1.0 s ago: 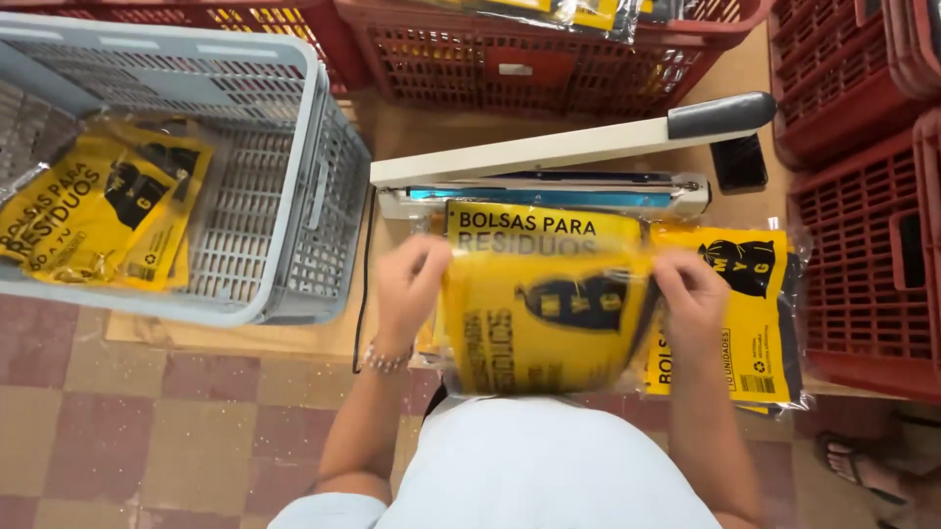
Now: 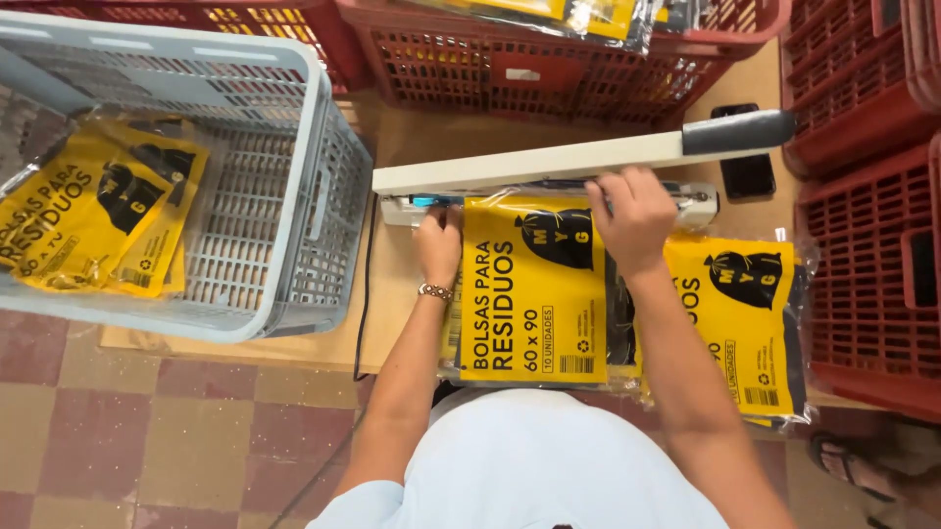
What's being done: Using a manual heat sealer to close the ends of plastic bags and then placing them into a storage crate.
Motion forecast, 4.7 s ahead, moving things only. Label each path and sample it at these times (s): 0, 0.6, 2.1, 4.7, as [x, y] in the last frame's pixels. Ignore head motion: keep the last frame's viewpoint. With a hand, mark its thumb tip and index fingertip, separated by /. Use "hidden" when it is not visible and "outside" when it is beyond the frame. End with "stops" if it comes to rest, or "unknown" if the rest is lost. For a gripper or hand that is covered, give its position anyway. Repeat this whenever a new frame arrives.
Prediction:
yellow 60x90 trash bag packet: [535, 291] [532, 295] [532, 294] outside
yellow 60x90 trash bag packet: [81, 209] [81, 209] [81, 209] [123, 195]
white heat sealer lever with dark handle: [581, 156] [552, 185] [554, 187] [579, 164]
left hand: [457, 206]/[458, 213] [455, 214]/[454, 231] [499, 251]/[475, 248] [222, 182]/[216, 183]
right hand: [590, 177]/[602, 185] [549, 160]/[576, 175] [557, 166]/[574, 158] [591, 320]/[600, 306]

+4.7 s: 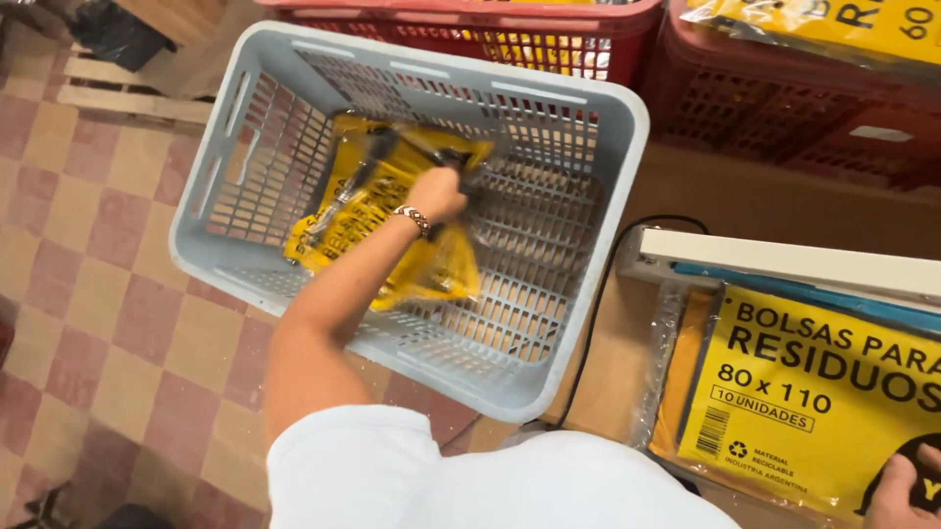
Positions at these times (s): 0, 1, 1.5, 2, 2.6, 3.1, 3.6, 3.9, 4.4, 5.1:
yellow 60x90 trash bag packet: [379, 206] [464, 156] [796, 455] [880, 486] [813, 406] [789, 412] [782, 399] [791, 408] [781, 406] [789, 394]
left hand: [455, 198]/[447, 197] [435, 217]/[403, 232] [760, 427]/[721, 407] [813, 414]/[788, 414] [832, 508]/[820, 449] [710, 376]/[700, 344] [722, 281]/[715, 272] [730, 284]/[723, 276] [696, 274]/[701, 271] [719, 298]/[718, 288]
right hand: [901, 461]/[921, 448] [772, 407]/[776, 382] outside outside [797, 514]/[828, 455] outside outside outside outside outside

